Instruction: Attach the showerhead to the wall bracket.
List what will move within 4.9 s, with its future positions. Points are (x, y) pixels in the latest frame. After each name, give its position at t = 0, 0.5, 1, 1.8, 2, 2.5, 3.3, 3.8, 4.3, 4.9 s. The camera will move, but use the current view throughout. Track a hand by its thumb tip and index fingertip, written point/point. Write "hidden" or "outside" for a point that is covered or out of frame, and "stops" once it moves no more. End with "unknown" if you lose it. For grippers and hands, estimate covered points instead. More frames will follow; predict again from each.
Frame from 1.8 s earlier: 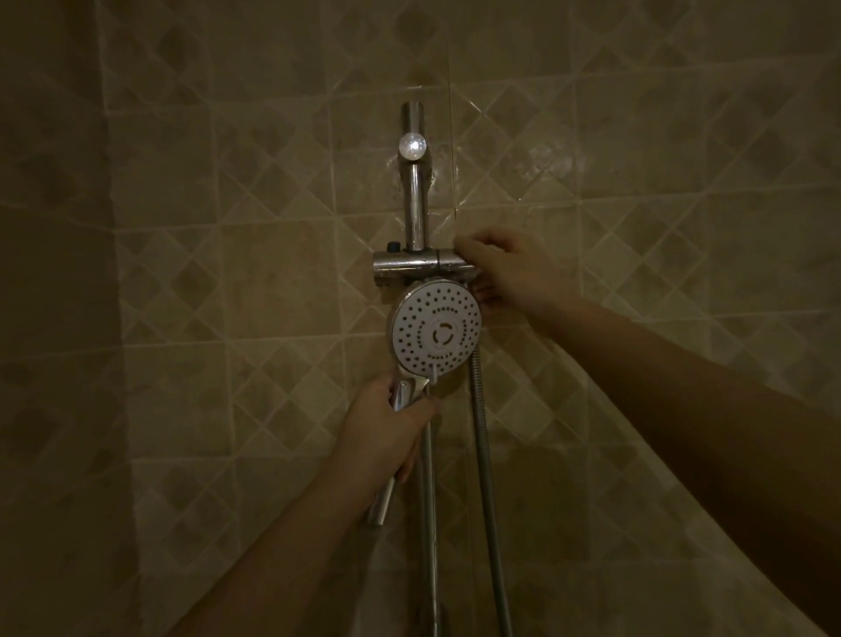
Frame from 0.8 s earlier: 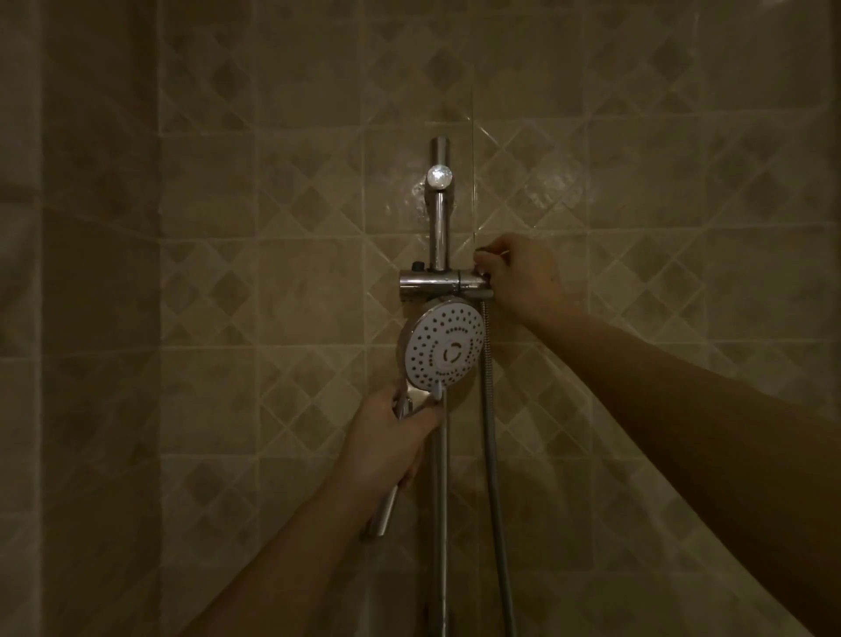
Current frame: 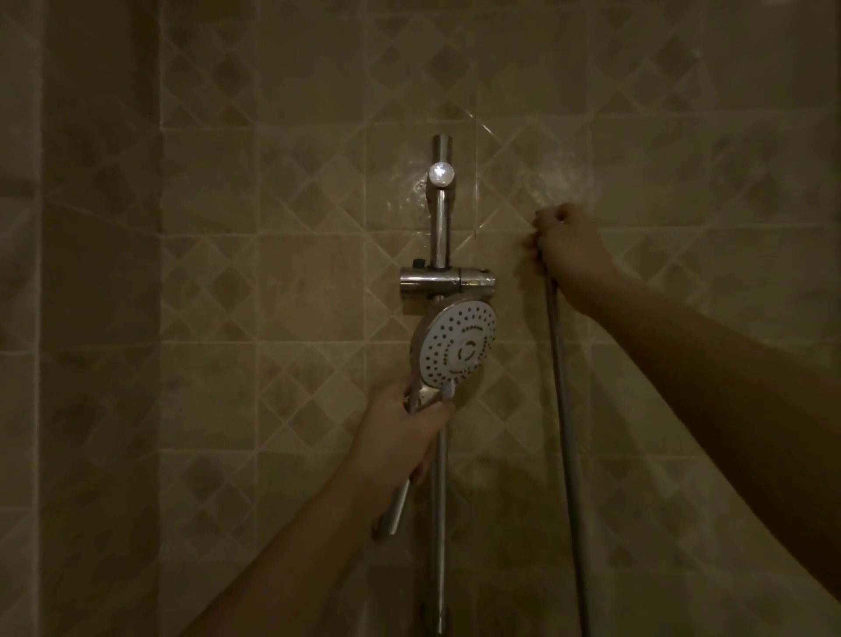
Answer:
chrome handheld showerhead: (447, 360) (418, 464) outside hidden hidden hidden hidden hidden hidden outside
flexible metal shower hose: (566, 433) outside outside hidden hidden hidden hidden hidden hidden hidden
left hand: (448, 401)/(446, 401) (440, 501)/(426, 540) outside outside unknown
right hand: (543, 212)/(534, 223) (475, 525)/(473, 517) outside outside unknown

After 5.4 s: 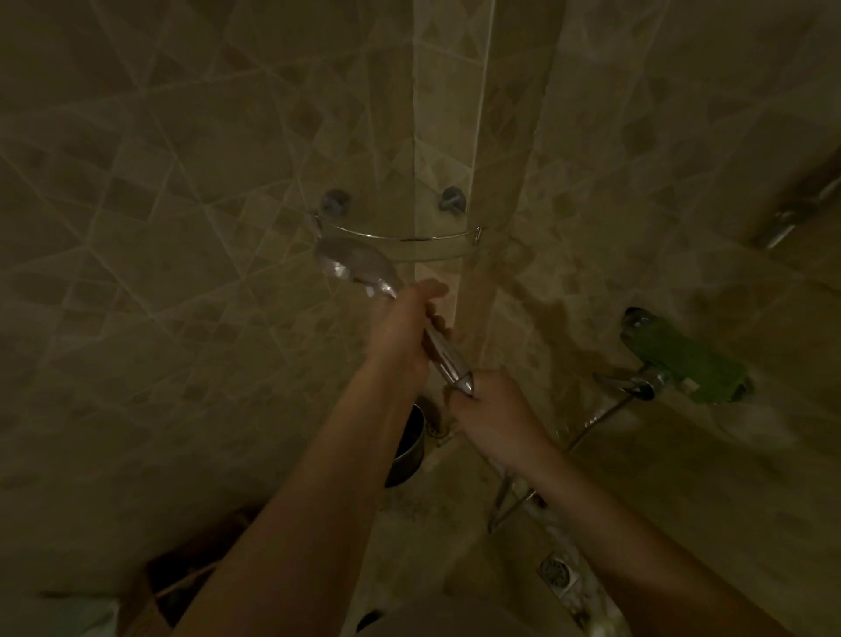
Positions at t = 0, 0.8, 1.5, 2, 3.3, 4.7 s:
chrome handheld showerhead: (368, 271) (388, 263) (409, 261) (366, 288) (413, 281) (413, 285)
flexible metal shower hose: (493, 527) (505, 541) (470, 570) (498, 549) (474, 574) (491, 532)
left hand: (448, 296)/(432, 302) (459, 298)/(448, 301) (458, 306)/(442, 309) (450, 318)/(436, 323) (463, 312)/(455, 321) (470, 319)/(466, 326)
right hand: (450, 390)/(463, 410) (456, 391)/(465, 415) (437, 413)/(459, 426) (450, 409)/(461, 429) (446, 417)/(462, 435) (462, 417)/(467, 435)

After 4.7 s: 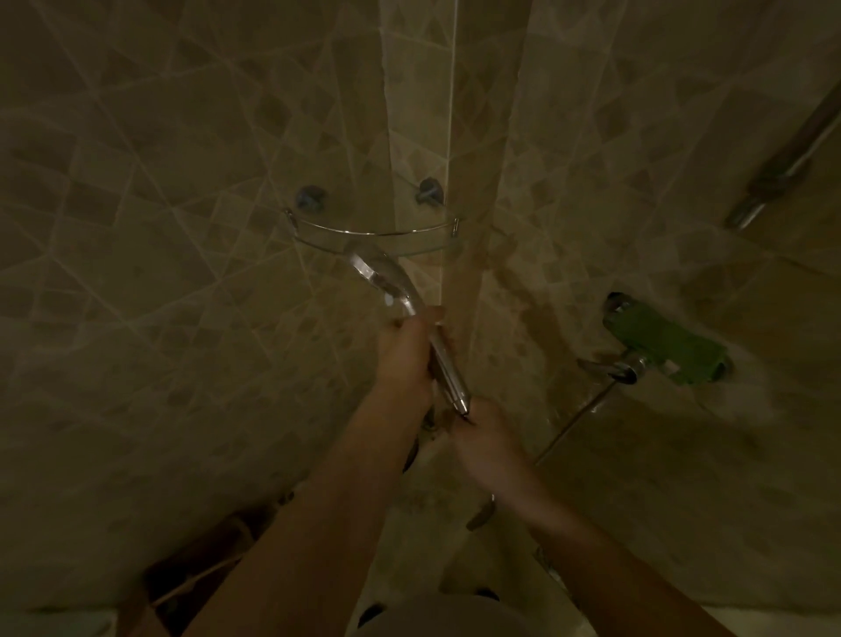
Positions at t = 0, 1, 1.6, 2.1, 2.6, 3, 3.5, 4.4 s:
chrome handheld showerhead: (389, 280) (475, 285) (502, 293) (507, 297) (487, 299) (468, 307) (478, 303) (824, 181)
flexible metal shower hose: (476, 524) (505, 506) (536, 507) (550, 510) (551, 513) (564, 520) (555, 517) (688, 465)
left hand: (448, 312)/(445, 319) (509, 347)/(491, 366) (532, 359)/(512, 377) (544, 364)/(525, 376) (528, 365)/(513, 384) (516, 365)/(497, 382) (525, 367)/(504, 381) (776, 273)/(801, 302)
right hand: (444, 411)/(450, 429) (596, 361)/(588, 362) (589, 367)/(581, 369) (594, 366)/(597, 373) (591, 367)/(595, 376) (608, 365)/(590, 374) (609, 356)/(603, 357) (767, 230)/(767, 273)

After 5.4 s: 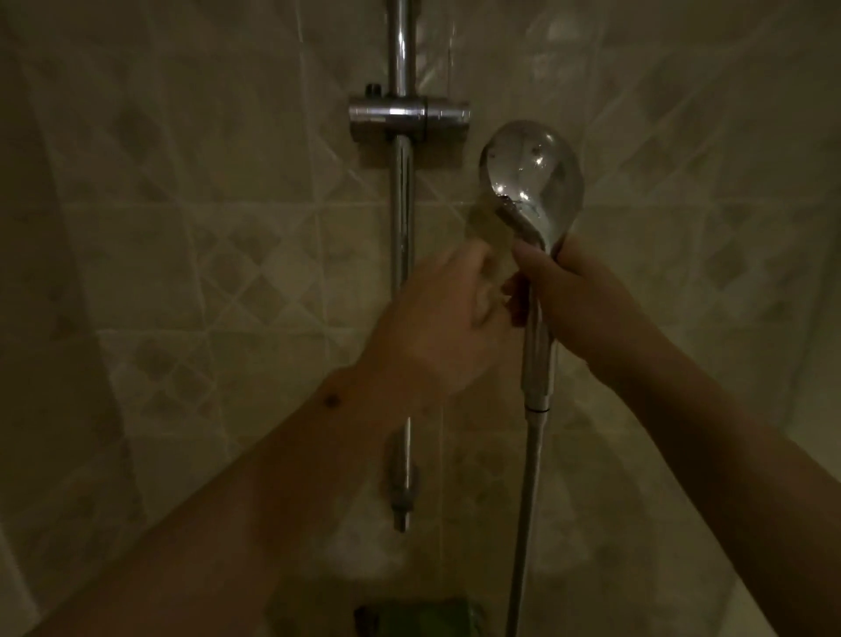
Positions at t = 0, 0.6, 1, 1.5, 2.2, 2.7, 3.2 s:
chrome handheld showerhead: (534, 204) outside outside outside outside outside outside
flexible metal shower hose: (526, 525) (514, 344) (458, 295) (448, 282) (443, 275) (433, 298) (428, 452)
left hand: (501, 302)/(498, 264) (435, 175)/(425, 85) (434, 180)/(426, 84) (456, 182)/(424, 82) (461, 184)/(425, 81) (448, 191)/(428, 88) (464, 331)/(457, 249)
right hand: (514, 240)/(498, 266) (519, 15)/(516, 20) outside outside outside outside (491, 221)/(500, 189)

